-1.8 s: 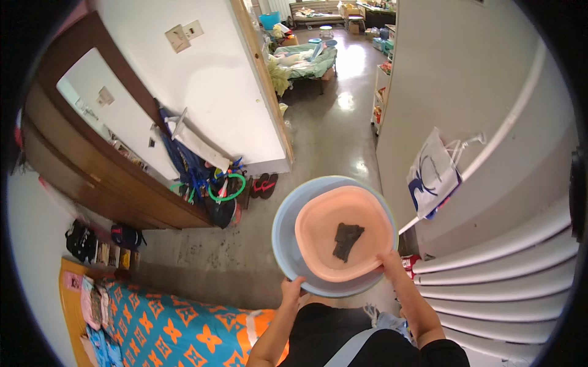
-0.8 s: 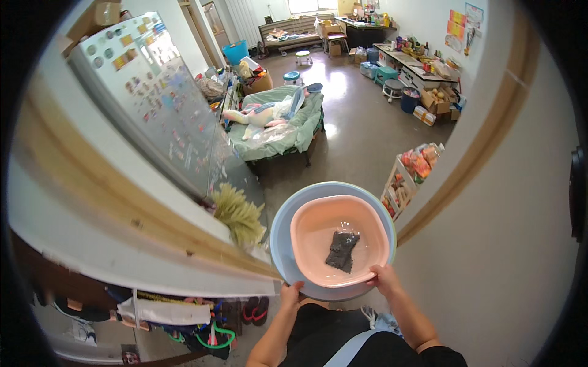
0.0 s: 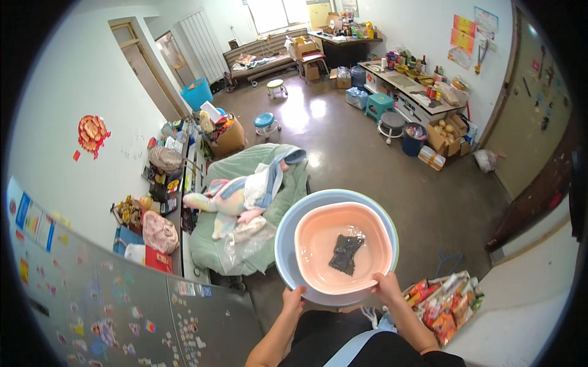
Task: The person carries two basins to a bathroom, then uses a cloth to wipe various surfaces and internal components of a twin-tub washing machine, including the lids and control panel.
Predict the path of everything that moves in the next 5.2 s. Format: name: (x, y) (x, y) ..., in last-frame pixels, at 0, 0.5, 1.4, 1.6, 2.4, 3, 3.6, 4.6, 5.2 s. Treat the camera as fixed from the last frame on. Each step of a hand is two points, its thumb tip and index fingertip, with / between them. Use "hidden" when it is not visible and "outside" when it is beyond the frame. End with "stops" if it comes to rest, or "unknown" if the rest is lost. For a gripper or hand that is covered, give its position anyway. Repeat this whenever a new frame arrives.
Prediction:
pink plastic basin: (343, 248) (336, 152) (310, 81) (299, 75) (266, 63) (241, 63) (218, 68) (190, 76) (182, 77)
large blue basin: (336, 248) (330, 150) (305, 82) (295, 76) (262, 66) (238, 65) (216, 70) (188, 77) (180, 78)
dark gray cloth: (345, 253) (339, 156) (312, 82) (301, 76) (267, 64) (242, 64) (219, 68) (191, 76) (181, 77)
left hand: (304, 287)/(299, 282) (309, 181)/(306, 182) (299, 98)/(296, 101) (289, 90)/(286, 92) (262, 73)/(260, 77) (237, 72)/(236, 75) (217, 74)/(215, 78) (188, 81)/(187, 83) (178, 82)/(178, 84)
right hand: (374, 274)/(369, 273) (361, 162)/(359, 164) (326, 78)/(324, 81) (313, 72)/(313, 75) (277, 59)/(276, 61) (250, 59)/(249, 60) (226, 63)/(226, 64) (196, 71)/(196, 72) (186, 73)/(186, 74)

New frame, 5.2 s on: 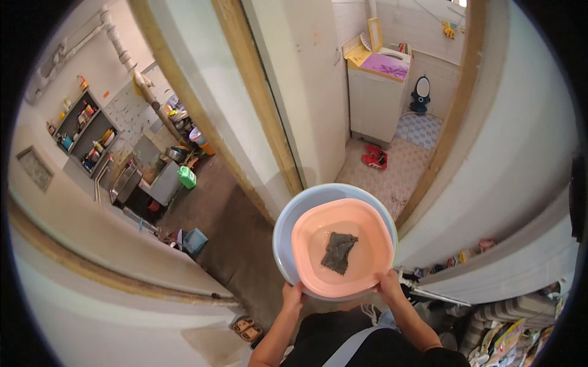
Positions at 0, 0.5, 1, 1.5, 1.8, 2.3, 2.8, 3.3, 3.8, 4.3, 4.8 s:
pink plastic basin: (342, 247) (354, 165) (386, 121) (417, 113) (437, 120) (464, 139) (480, 166) (482, 173) (484, 162) (478, 131) (449, 91)
large blue basin: (334, 242) (351, 165) (383, 121) (414, 115) (433, 122) (460, 144) (476, 176) (473, 193) (481, 185) stops
dark gray cloth: (339, 251) (354, 169) (382, 122) (415, 114) (434, 121) (462, 139) (479, 169) (481, 176) (483, 164) (478, 130) (448, 89)
left hand: (304, 279)/(298, 276) (321, 189)/(317, 189) (353, 127)/(351, 129) (387, 115)/(386, 116) (408, 115)/(407, 117) (441, 128)/(440, 130) (461, 158)/(459, 160) (459, 171)/(456, 176) (463, 158)/(461, 164) (463, 124)/(463, 124) (435, 91)/(434, 89)
right hand: (375, 274)/(370, 272) (378, 185)/(375, 183) (397, 138)/(396, 139) (424, 127)/(424, 128) (439, 132)/(438, 135) (456, 148)/(456, 150) (471, 173)/(471, 175) (473, 178)/(473, 181) (479, 171)/(478, 174) (481, 145)/(480, 146) (461, 104)/(459, 105)

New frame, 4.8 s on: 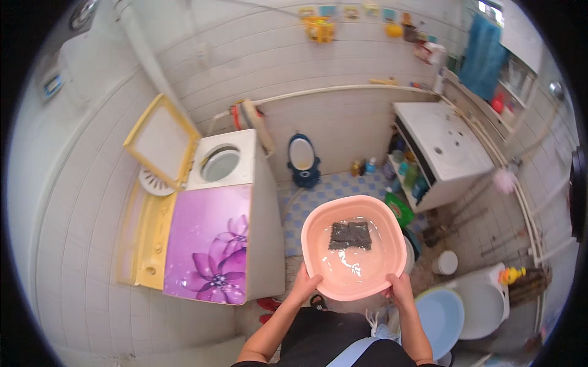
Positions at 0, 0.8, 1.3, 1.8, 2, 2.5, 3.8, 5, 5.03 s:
pink plastic basin: (354, 247) (212, 234) (197, 242) (192, 240) stops
dark gray cloth: (350, 235) (204, 231) (196, 244) (195, 250) (185, 245) (198, 242) (155, 176) (164, 154) (164, 153)
left hand: (320, 276)/(316, 258) (224, 270)/(209, 266) (206, 280)/(187, 287) (193, 257)/(181, 262) (176, 247)/(179, 239) (177, 242)/(180, 234) (152, 167)/(147, 172) (154, 161)/(154, 165) (153, 161)/(153, 164)
right hand: (388, 276)/(383, 278) (243, 209)/(244, 213) (210, 236)/(196, 229) (198, 247)/(193, 247) (182, 240)/(180, 238) (180, 237)/(174, 236) (148, 145)/(135, 133) (157, 143)/(156, 145) (156, 142)/(156, 144)

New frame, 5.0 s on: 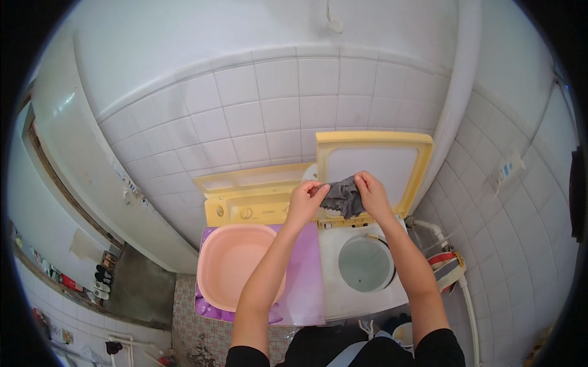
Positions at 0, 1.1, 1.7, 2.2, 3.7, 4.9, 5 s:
dark gray cloth: (343, 197) (354, 131) (378, 134) (378, 139) (351, 141) (409, 144) (414, 144)
left hand: (326, 186)/(323, 186) (314, 152)/(311, 139) (314, 154)/(311, 143) (312, 156)/(308, 144) (331, 153)/(335, 131) (335, 156)/(336, 132) (348, 154)/(349, 130)
right hand: (354, 178)/(354, 177) (352, 144)/(347, 135) (368, 144)/(367, 136) (373, 145)/(370, 137) (349, 145)/(348, 136) (405, 148)/(406, 135) (411, 147)/(411, 135)

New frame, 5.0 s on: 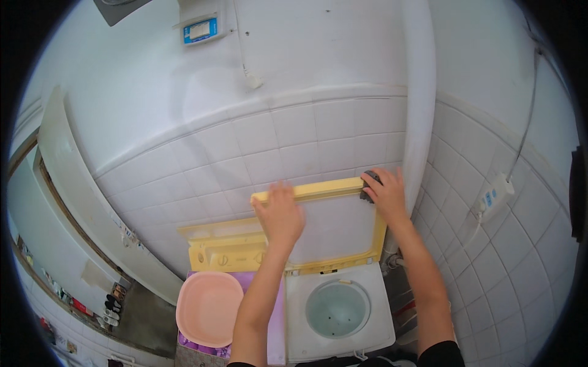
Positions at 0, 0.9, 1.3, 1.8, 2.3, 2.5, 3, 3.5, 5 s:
dark gray cloth: (369, 185) (378, 198) (379, 179) (379, 181) (377, 182) (346, 184) (364, 184) (275, 194) (272, 197)
left hand: (295, 207)/(292, 183) (329, 202)/(335, 177) (327, 203)/(334, 178) (329, 203)/(335, 178) (308, 206)/(318, 180) (306, 206)/(314, 179) (269, 207)/(271, 183) (265, 209)/(260, 188) (264, 212)/(263, 198)
right hand: (367, 190)/(365, 176) (377, 200)/(386, 182) (379, 188)/(386, 170) (377, 189)/(377, 174) (378, 193)/(376, 173) (345, 200)/(341, 180) (368, 194)/(360, 176) (283, 215)/(272, 205) (275, 216)/(266, 205)

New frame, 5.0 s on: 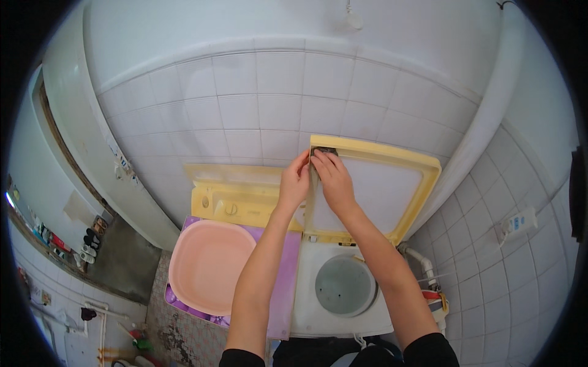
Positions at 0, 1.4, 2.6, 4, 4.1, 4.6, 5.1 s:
dark gray cloth: (323, 152) (359, 177) (367, 183) (369, 176) (390, 179) (396, 202) (383, 199)
left hand: (306, 166)/(307, 150) (311, 206)/(310, 181) (316, 209)/(309, 182) (327, 201)/(323, 174) stops
right hand: (320, 174)/(315, 159) (364, 184)/(362, 166) (369, 188)/(365, 175) (372, 189)/(368, 173) (390, 191)/(388, 175) (398, 208)/(401, 195) (383, 209)/(384, 192)

